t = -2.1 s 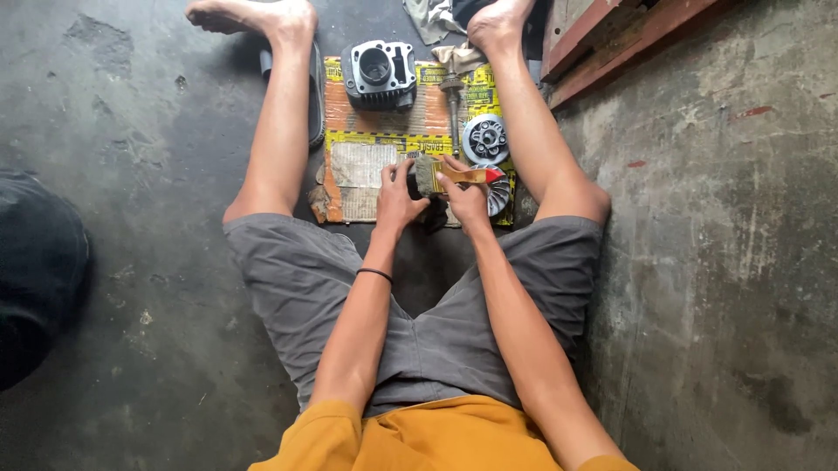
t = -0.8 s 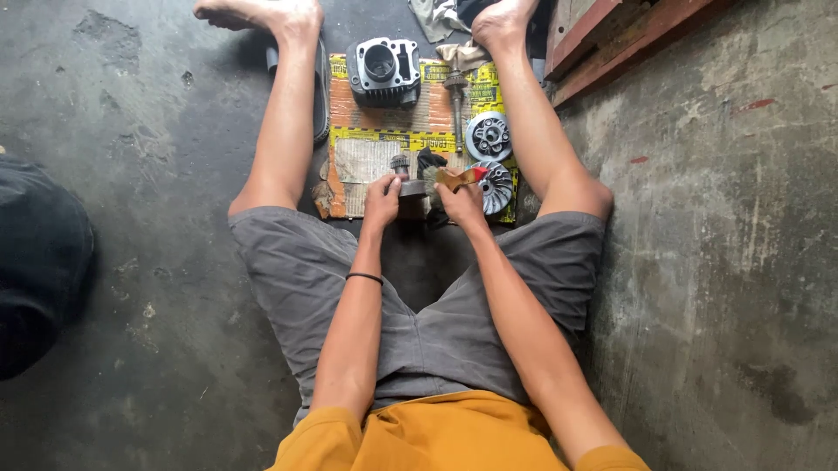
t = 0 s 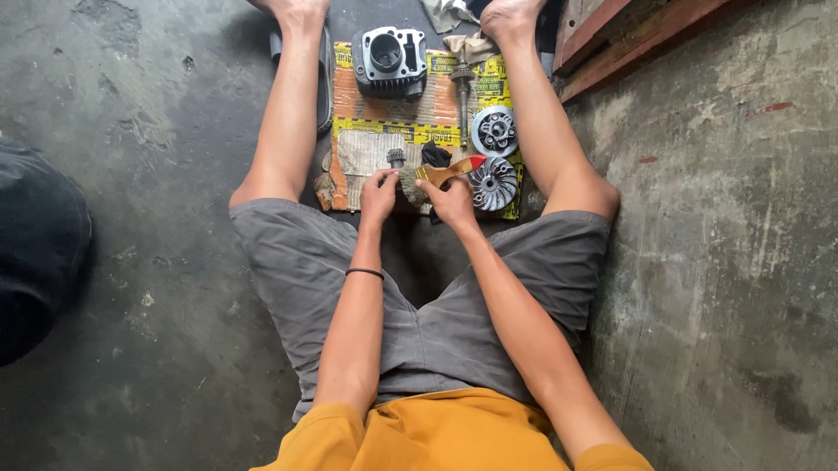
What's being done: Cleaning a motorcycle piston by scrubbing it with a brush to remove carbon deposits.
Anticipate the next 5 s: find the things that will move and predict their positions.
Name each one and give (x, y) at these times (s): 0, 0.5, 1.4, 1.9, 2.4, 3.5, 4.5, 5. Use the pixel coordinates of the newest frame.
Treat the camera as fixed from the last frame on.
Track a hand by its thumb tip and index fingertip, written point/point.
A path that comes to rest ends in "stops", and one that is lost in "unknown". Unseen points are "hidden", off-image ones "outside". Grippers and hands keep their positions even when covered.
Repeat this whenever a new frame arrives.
wooden paintbrush with red tip: (443, 174) (457, 176) (465, 172) (455, 177) (457, 176) (444, 179) (466, 177) (463, 174)
left hand: (398, 172)/(398, 169) (412, 178)/(398, 173) (420, 185)/(410, 177) (405, 189)/(406, 176) (409, 192)/(400, 188) (403, 193)/(388, 187) (421, 188)/(404, 176) (419, 190)/(410, 174)
right hand: (417, 184)/(431, 184) (431, 180)/(442, 181) (441, 182)/(455, 178) (430, 189)/(441, 184) (429, 187)/(441, 182) (419, 190)/(436, 184) (440, 181)/(453, 184) (440, 182)/(448, 182)

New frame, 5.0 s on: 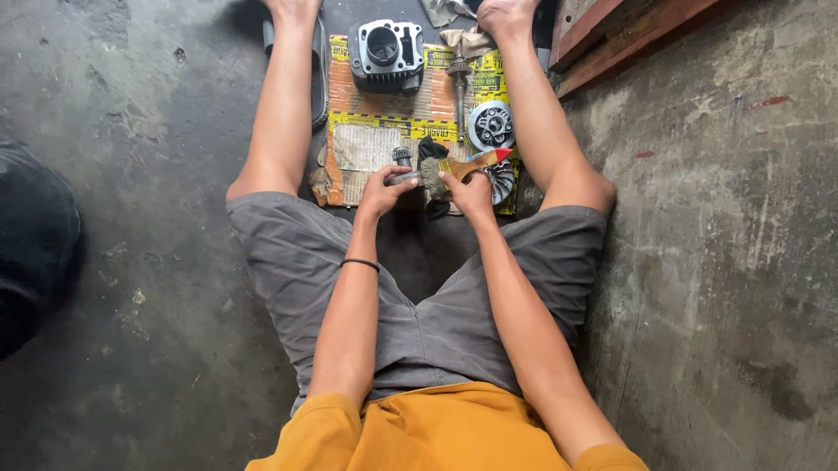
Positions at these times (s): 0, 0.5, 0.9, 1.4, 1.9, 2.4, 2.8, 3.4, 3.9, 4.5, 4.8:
wooden paintbrush with red tip: (465, 167) (452, 167) (437, 171) (436, 165) (434, 166) (426, 169) (430, 170) (432, 173) (437, 171) (433, 172) (426, 175)
left hand: (420, 183)/(411, 168) (412, 184)/(409, 169) (415, 183)/(411, 169) (415, 182)/(409, 168) (413, 182)/(407, 168) (414, 180)/(407, 167) (410, 175)/(403, 168) (408, 176)/(402, 169) (404, 177)/(401, 168) (405, 177)/(399, 171) (398, 179)/(383, 167)
right hand: (441, 175)/(449, 176) (432, 172)/(444, 176) (425, 182)/(427, 160) (432, 177)/(432, 152) (423, 175)/(423, 155) (416, 178)/(418, 163) (422, 178)/(423, 163) (420, 182)/(420, 167) (427, 181)/(428, 164) (425, 183)/(427, 166) (418, 184)/(417, 165)

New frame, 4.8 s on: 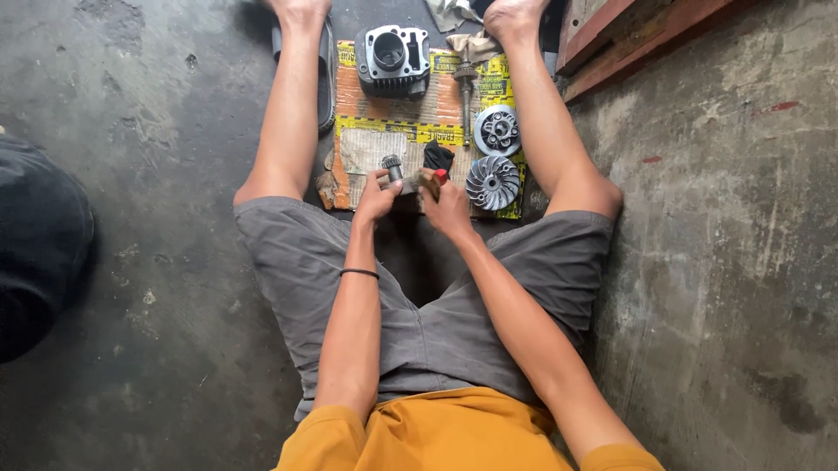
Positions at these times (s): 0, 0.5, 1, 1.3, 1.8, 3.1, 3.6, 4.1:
wooden paintbrush with red tip: (429, 181) (414, 187) (436, 178) (427, 183) (437, 184) (447, 175) stops
left hand: (402, 184)/(387, 172) (393, 179)/(392, 178) (396, 182)/(395, 186) (393, 183)/(392, 186) (406, 179)/(394, 189) (416, 179)/(405, 180) stops
right hand: (422, 190)/(420, 171) (403, 199)/(403, 182) (424, 186)/(431, 178) (415, 193)/(420, 183) (414, 197)/(423, 182) (427, 185)/(438, 186) (433, 188)/(443, 184) (440, 183)/(450, 184)

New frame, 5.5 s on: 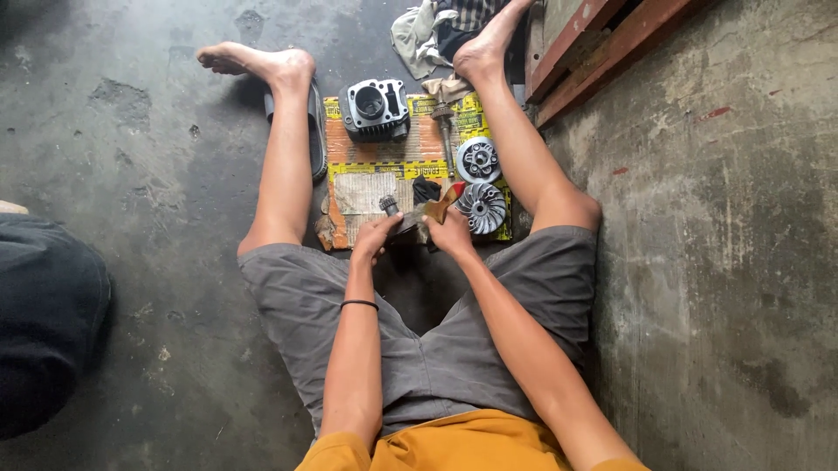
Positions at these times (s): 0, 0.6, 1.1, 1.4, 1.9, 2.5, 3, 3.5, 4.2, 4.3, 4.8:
wooden paintbrush with red tip: (437, 208) (429, 212) (437, 210) (436, 210) (431, 212) (432, 209) (419, 222) (427, 215) (443, 211) (444, 211) (434, 214)
right hand: (424, 219)/(430, 212) (413, 224)/(421, 216) (422, 220)/(432, 214) (424, 222)/(433, 220) (412, 225)/(421, 220) (416, 222)/(423, 218) (405, 235)/(408, 225) (413, 226)/(417, 224) (423, 220)/(433, 219) (427, 218)/(438, 216) (413, 229)/(421, 222)

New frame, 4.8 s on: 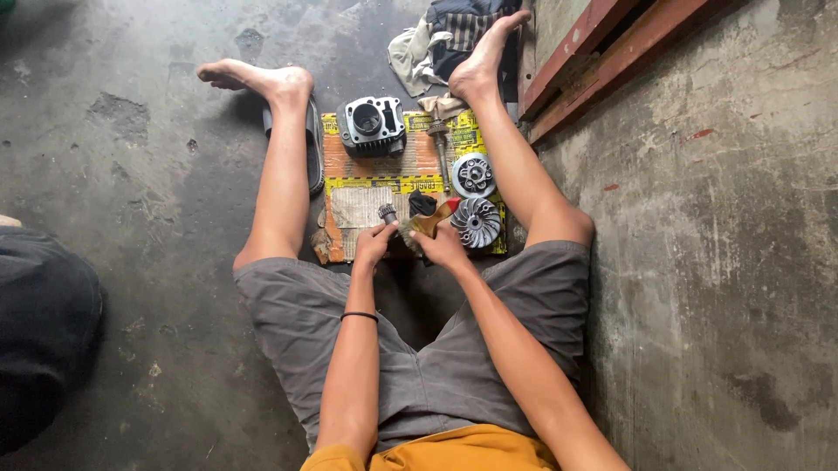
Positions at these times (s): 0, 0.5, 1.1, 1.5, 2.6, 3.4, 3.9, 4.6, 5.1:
wooden paintbrush with red tip: (429, 221) (441, 216) (445, 217) (430, 220) (431, 231) (429, 237) (457, 225) (447, 224) (418, 230)
right hand: (409, 235)/(417, 228) (427, 230)/(434, 230) (429, 232)/(439, 231) (416, 232)/(424, 229) (412, 245)/(419, 233) (405, 248)/(417, 237) (425, 227)/(447, 225) (418, 230)/(430, 224) (400, 241)/(409, 232)

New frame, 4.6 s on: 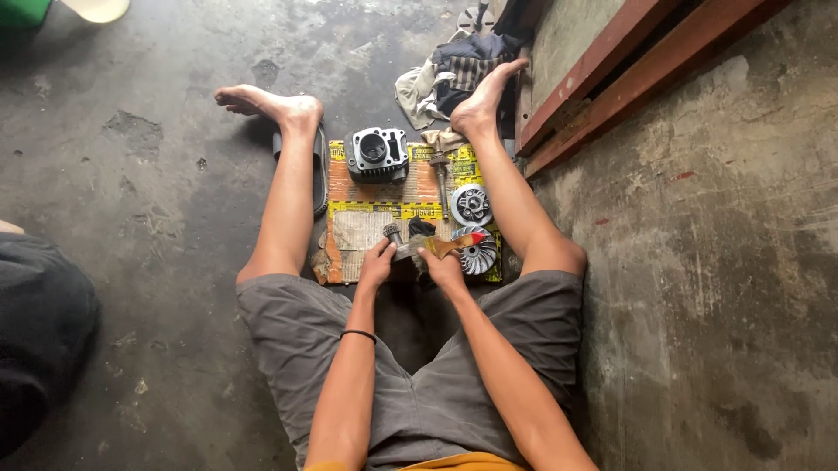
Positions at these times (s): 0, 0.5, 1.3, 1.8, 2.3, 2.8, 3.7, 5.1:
wooden paintbrush with red tip: (445, 246) (416, 250) (436, 237) (419, 244) (426, 243) (428, 240) (445, 239) (442, 229)
left hand: (396, 244)/(389, 239) (394, 244)/(395, 243) (392, 244)/(389, 244) (387, 245)/(388, 245) (394, 247)/(389, 246) (405, 247)/(395, 243) (400, 247)/(407, 242) (401, 254)/(378, 234)
right hand: (417, 250)/(428, 246) (399, 260)/(408, 252) (418, 253)/(428, 256) (406, 257)/(414, 260) (418, 257)/(426, 259) (412, 257)/(423, 262) (427, 249)/(436, 246) (429, 246)/(437, 243)

